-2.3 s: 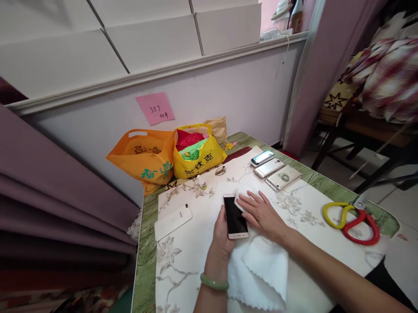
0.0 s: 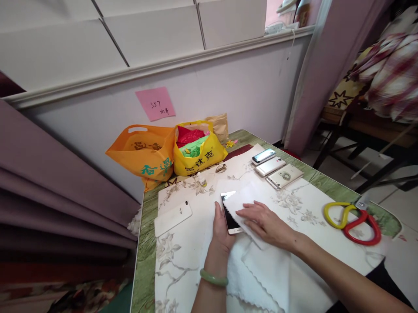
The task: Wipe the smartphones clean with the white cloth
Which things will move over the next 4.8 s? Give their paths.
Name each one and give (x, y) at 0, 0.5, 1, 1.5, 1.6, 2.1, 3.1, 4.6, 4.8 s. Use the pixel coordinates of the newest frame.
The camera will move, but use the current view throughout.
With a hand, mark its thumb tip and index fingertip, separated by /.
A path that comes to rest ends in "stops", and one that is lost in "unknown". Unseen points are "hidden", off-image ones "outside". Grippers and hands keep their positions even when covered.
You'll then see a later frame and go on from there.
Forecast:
smartphone with black screen: (231, 215) (226, 203) (226, 202) (226, 202) (227, 205) (226, 205) (230, 214) (229, 214) (227, 199)
white cloth: (260, 237) (259, 231) (263, 235) (271, 244) (273, 250) (266, 251) stops
left hand: (222, 201)/(236, 198) (234, 205)/(233, 201) (233, 206)/(232, 202) (230, 203)/(233, 200) (224, 202)/(235, 201) (218, 202)/(236, 202) (217, 201)/(234, 198) (225, 206)/(229, 202) (224, 206)/(229, 202)
right hand: (247, 220)/(236, 214) (268, 244)/(261, 233) (299, 293)/(294, 293) (266, 219)/(256, 214) (246, 224)/(234, 212) (235, 239)/(222, 213) (233, 223)/(229, 199) (234, 230)/(226, 203) (235, 242)/(223, 216)

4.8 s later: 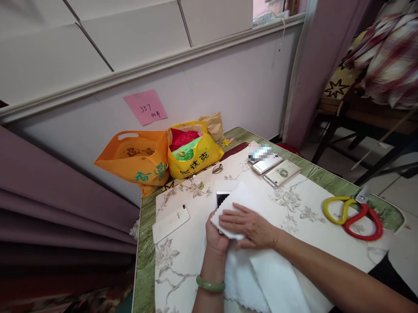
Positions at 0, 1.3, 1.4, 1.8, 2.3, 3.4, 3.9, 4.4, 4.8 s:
smartphone with black screen: (223, 201) (224, 209) (224, 208) (225, 197) (226, 211) (231, 219) (230, 220) (233, 218) (237, 210)
white cloth: (265, 254) (262, 250) (262, 251) (263, 253) (262, 249) (264, 252) (264, 252) (264, 252) (265, 245)
left hand: (221, 209)/(226, 204) (211, 206)/(222, 199) (211, 205)/(223, 199) (211, 205)/(226, 199) (213, 204)/(225, 198) (241, 215)/(236, 209) (240, 217)/(240, 215) (240, 215)/(241, 211) (243, 215)/(246, 213)
right hand: (233, 246)/(219, 220) (234, 217)/(228, 201) (232, 227)/(226, 206) (231, 245)/(220, 215) (234, 213)/(231, 193) (243, 228)/(227, 220) (243, 225)/(227, 219) (243, 213)/(227, 206) (249, 197)/(244, 183)

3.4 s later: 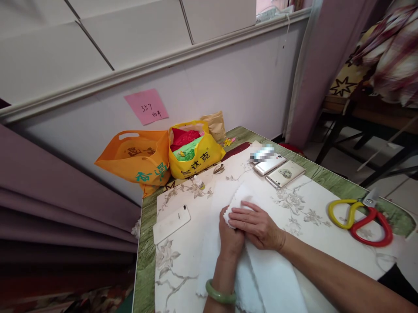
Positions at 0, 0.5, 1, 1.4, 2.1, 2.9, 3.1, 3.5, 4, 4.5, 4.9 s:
smartphone with black screen: (232, 222) (232, 222) (234, 221) (238, 213) (239, 202) (244, 217) (248, 218) (238, 214) (240, 216) (231, 211) (226, 207)
white cloth: (266, 257) (267, 257) (267, 257) (268, 249) (267, 249) (273, 251) (277, 252) (272, 251) (275, 256) stops
left hand: (242, 218)/(238, 211) (242, 219)/(242, 217) (241, 217)/(242, 213) (245, 218)/(248, 215) (238, 211)/(239, 206) (244, 212)/(246, 213) (248, 215)/(249, 218) (239, 211)/(241, 209) (241, 213)/(244, 215) (231, 208)/(233, 208) (228, 208)/(230, 213)
right hand: (245, 231)/(228, 222) (245, 228)/(228, 222) (244, 216)/(228, 208) (251, 199)/(245, 184) (250, 197)/(253, 207) (252, 197)/(243, 195) (248, 198)/(244, 197) (244, 204)/(243, 207) (245, 206)/(243, 206) (244, 206)/(242, 209) (246, 201)/(243, 203)

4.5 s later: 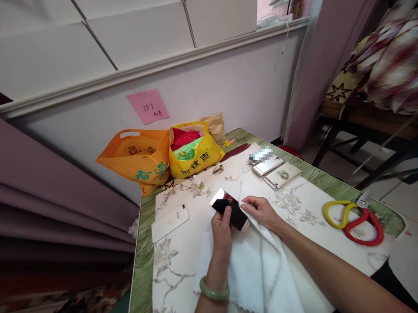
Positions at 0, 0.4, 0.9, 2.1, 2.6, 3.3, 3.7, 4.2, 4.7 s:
smartphone with black screen: (230, 210) (224, 206) (222, 204) hidden (249, 217) (225, 212) (244, 219) (228, 213) (229, 214)
left hand: (230, 207)/(232, 207) (227, 206)/(228, 212) (225, 206)/(226, 201) unknown
right hand: (242, 205)/(241, 208) (245, 200)/(241, 202) (242, 203)/(245, 209) (251, 194)/(251, 200) (254, 192)/(255, 198) (238, 216)/(243, 220) (248, 198)/(250, 204) (238, 213)/(249, 219) (240, 213)/(233, 201)

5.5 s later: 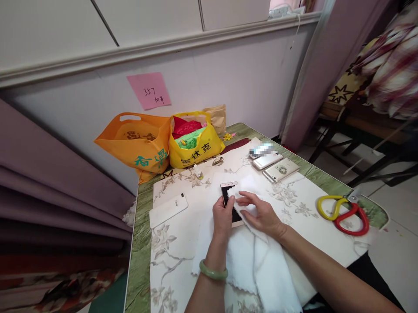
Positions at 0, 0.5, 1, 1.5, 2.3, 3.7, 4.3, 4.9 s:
smartphone with black screen: (231, 204) (237, 205) (225, 202) (228, 204) (231, 206) (225, 202) (223, 196) (222, 194)
white cloth: (266, 248) (266, 247) (264, 253) (266, 256) (265, 250) (262, 256) (262, 249) (261, 246)
left hand: (234, 197)/(234, 197) (233, 197)/(238, 199) (216, 195)/(225, 194) (219, 196)/(228, 194) (223, 195)/(231, 195) (218, 196)/(223, 193) (230, 196)/(236, 205) (232, 197)/(236, 206)
right hand: (244, 210)/(240, 194) (240, 193)/(247, 203) (235, 208)/(247, 216) (236, 202)/(248, 213) (235, 197)/(248, 206) (241, 203)/(250, 214) (244, 195)/(244, 207) (243, 196)/(243, 206)

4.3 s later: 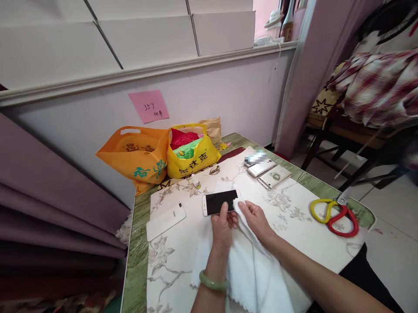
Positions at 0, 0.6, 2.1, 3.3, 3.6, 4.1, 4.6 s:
smartphone with black screen: (221, 203) (221, 201) (232, 208) (232, 206) (240, 213) (248, 219) (226, 202)
left hand: (228, 202)/(234, 212) (230, 203)/(235, 213) (229, 205)/(233, 208) (230, 205)/(233, 210) (237, 207)/(237, 217) (245, 213)/(244, 219) (222, 203)/(225, 207)
right hand: (241, 201)/(242, 213) (240, 202)/(241, 213) (239, 207)/(243, 211) (236, 213)/(238, 211) (243, 203)/(242, 207) (252, 197)/(247, 204) (238, 209)/(243, 218)

